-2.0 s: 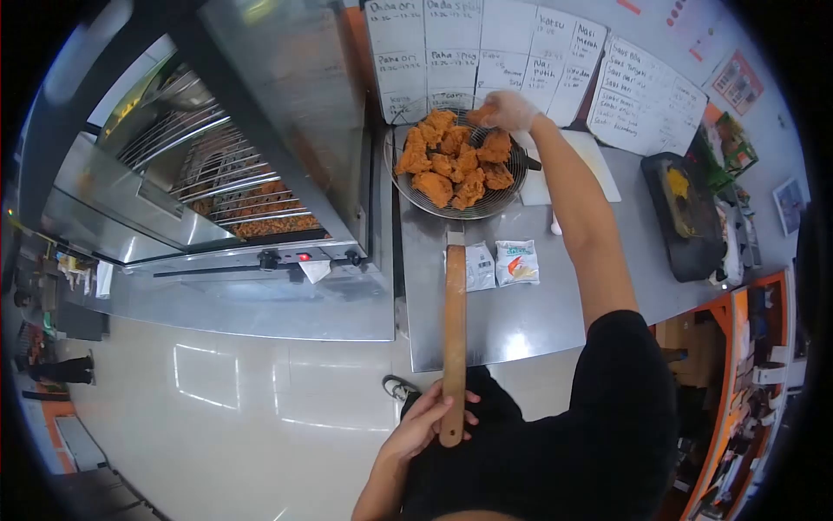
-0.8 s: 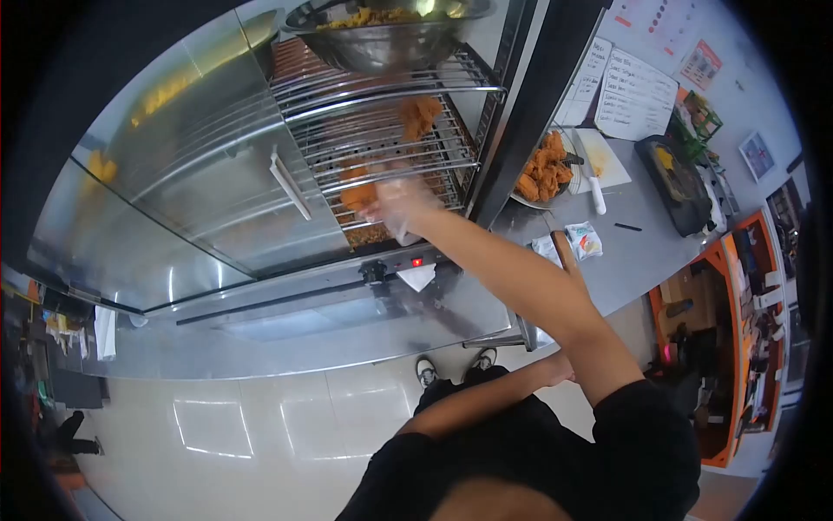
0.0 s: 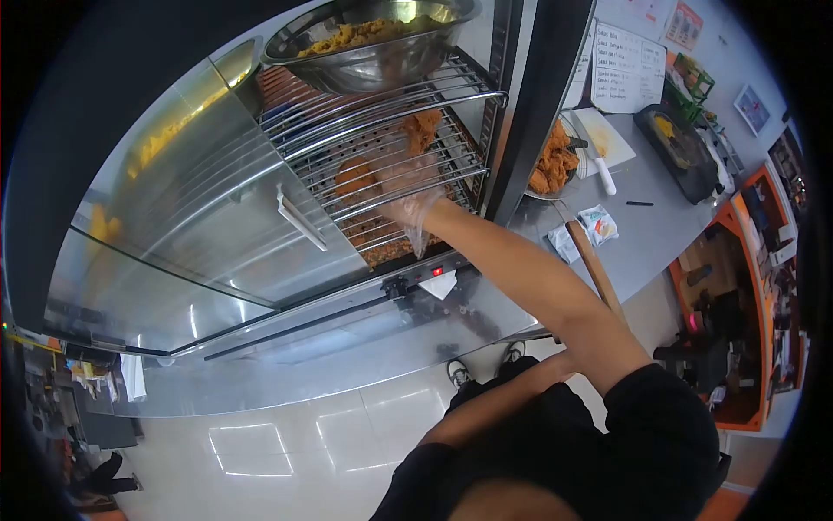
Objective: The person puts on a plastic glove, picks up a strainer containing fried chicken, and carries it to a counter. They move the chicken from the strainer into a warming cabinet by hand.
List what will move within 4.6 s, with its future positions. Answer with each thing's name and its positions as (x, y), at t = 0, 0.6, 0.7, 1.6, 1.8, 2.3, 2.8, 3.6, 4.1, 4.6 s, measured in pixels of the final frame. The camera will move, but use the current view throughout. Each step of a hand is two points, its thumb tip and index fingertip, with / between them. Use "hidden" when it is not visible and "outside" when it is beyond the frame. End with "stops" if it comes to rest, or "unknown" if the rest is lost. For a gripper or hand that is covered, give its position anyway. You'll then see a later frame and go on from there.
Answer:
fried chicken piece: (380, 180) hidden hidden (450, 197) stops
fried chicken piece: (533, 178) (533, 178) (533, 178) (532, 169) (544, 162) (474, 260) (388, 173) hidden hidden hidden
fried chicken piece: (508, 153) (508, 153) (508, 153) (508, 153) hidden hidden hidden (523, 147) (538, 132) (381, 168)
left hand: (613, 344)/(617, 340) (610, 343)/(616, 341) (610, 342)/(616, 340) (638, 324)/(640, 324) (643, 322)/(645, 324) (638, 330)/(644, 329) (632, 329)/(640, 326) (634, 329)/(638, 332) (639, 321)/(644, 323) (633, 327)/(636, 325)
right hand: (381, 198)/(377, 177) (428, 201)/(428, 193) (433, 208)/(432, 199) (541, 172)/(534, 152) (559, 163)/(552, 143) (485, 275)/(464, 233) (404, 182)/(391, 165) (553, 155)/(541, 138) (546, 132)/(542, 116) (397, 174)/(398, 151)

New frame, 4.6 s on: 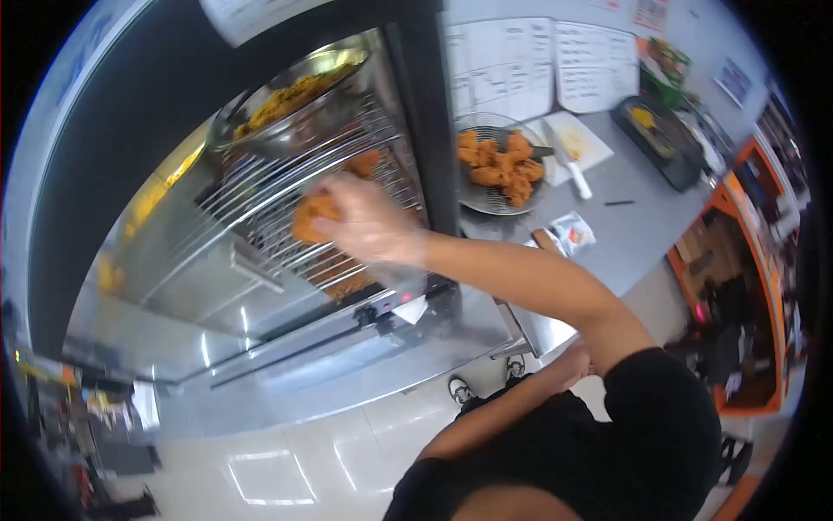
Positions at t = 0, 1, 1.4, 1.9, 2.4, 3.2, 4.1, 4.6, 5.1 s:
wire strainer with wooden handle: (540, 236) (544, 227) (542, 231) (537, 236) (537, 236) (542, 228) (538, 235) (535, 236) (548, 219)
fried chicken piece: (315, 218) (323, 190) stops
fried chicken piece: (485, 176) (485, 165) (515, 144) (382, 280) (312, 244) hidden (314, 248) hidden hidden
fried chicken piece: hidden (490, 146) hidden hidden hidden (492, 151) (374, 277) (298, 273) (279, 218)
right hand: (322, 224)/(323, 202) (492, 173)/(480, 164) (533, 159)/(525, 136) (395, 293)/(389, 265) (319, 248)/(317, 226) (500, 163)/(508, 149) (381, 272)/(376, 249) (336, 279)/(306, 260) (300, 223)/(277, 212)

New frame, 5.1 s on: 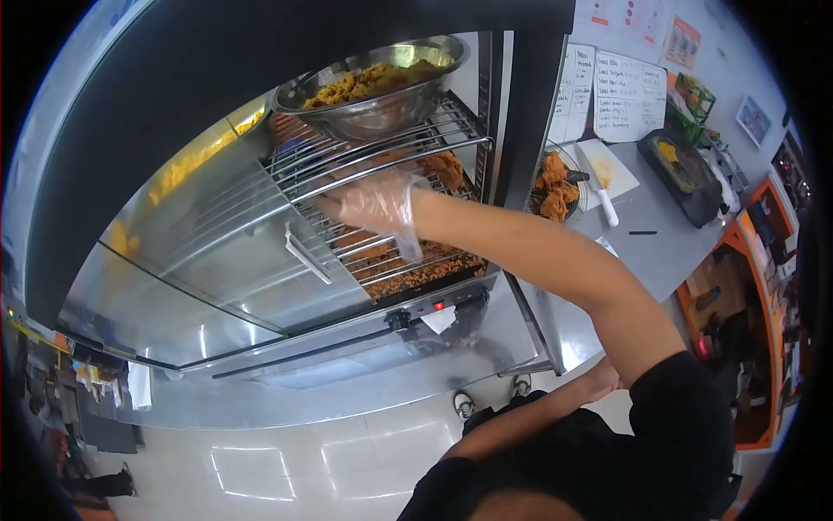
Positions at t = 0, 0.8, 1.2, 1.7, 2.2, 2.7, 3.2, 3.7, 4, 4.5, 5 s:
wire strainer with wooden handle: (588, 240) (581, 251) (580, 250) (572, 208) (569, 224) (576, 256) stops
fried chicken piece: hidden (523, 160) (524, 146) (541, 223) (414, 159) (407, 180) (425, 181) stops
fried chicken piece: (553, 168) (553, 168) (553, 168) (553, 168) (553, 168) (553, 168) (553, 168) (549, 168) (584, 152) (391, 229) (336, 205)
right hand: (355, 213)/(329, 198) (535, 176)/(527, 149) (526, 151)/(523, 133) (562, 248)/(543, 198) (421, 182)/(406, 164) (412, 188)/(423, 177) (569, 283)/(566, 277) (555, 167)/(545, 162) (604, 150)/(590, 140) (430, 261)/(402, 238) (343, 217)/(333, 168)

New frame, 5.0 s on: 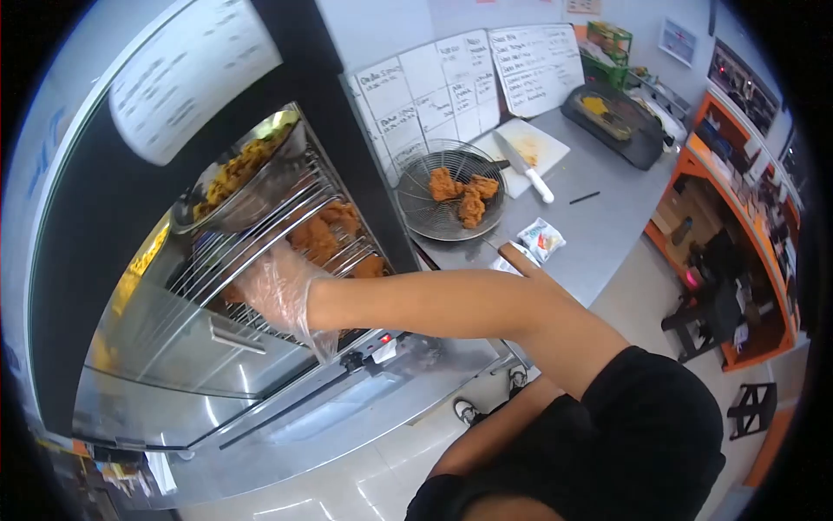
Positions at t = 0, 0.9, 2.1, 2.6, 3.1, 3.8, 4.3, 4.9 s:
wire strainer with wooden handle: (506, 250) (471, 234) (499, 252) (499, 251) (502, 248) (500, 241) (502, 247) (493, 251)
fried chicken piece: (247, 287) (277, 281) stops
fried chicken piece: (444, 185) (434, 191) (332, 296) (335, 277) hidden hidden hidden hidden
fried chicken piece: (471, 208) (471, 208) (471, 208) (471, 208) (471, 208) (461, 196) (485, 192) (290, 254)
right hand: (253, 297)/(233, 258) (422, 185)/(431, 158) (326, 295)/(325, 274) (324, 267)/(333, 249) (363, 327)/(348, 304) (473, 199)/(458, 192) (502, 193)/(475, 185) (287, 242)/(292, 232)

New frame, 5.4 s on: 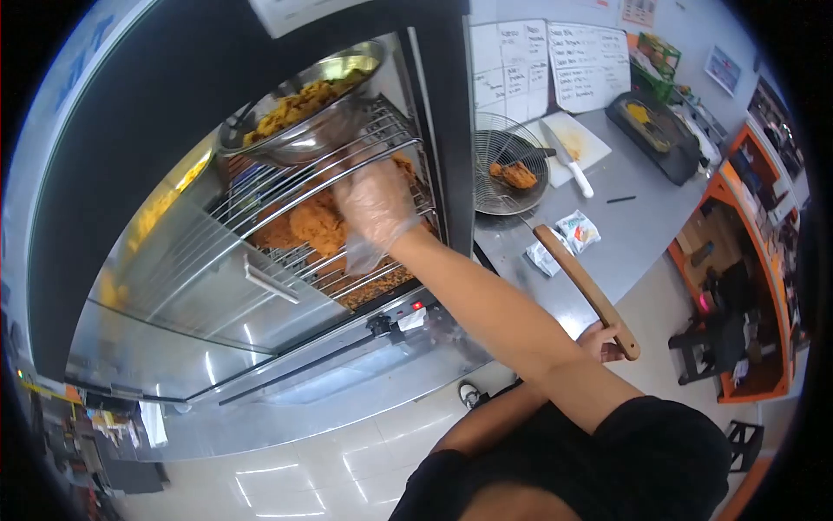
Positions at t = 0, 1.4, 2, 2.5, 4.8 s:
wire strainer with wooden handle: (541, 232) (539, 230) (538, 234) (538, 232) (565, 215)
fried chicken piece: (518, 175) (445, 303) (392, 238) (398, 237) hidden
left hand: (619, 324)/(622, 325) (615, 319)/(622, 323) (608, 326)/(609, 329) (608, 328)/(609, 328) (639, 299)/(637, 294)
right hand: (336, 173)/(347, 158) (458, 290)/(446, 282) (362, 238)/(365, 203) (392, 241)/(395, 212) (584, 241)/(576, 241)

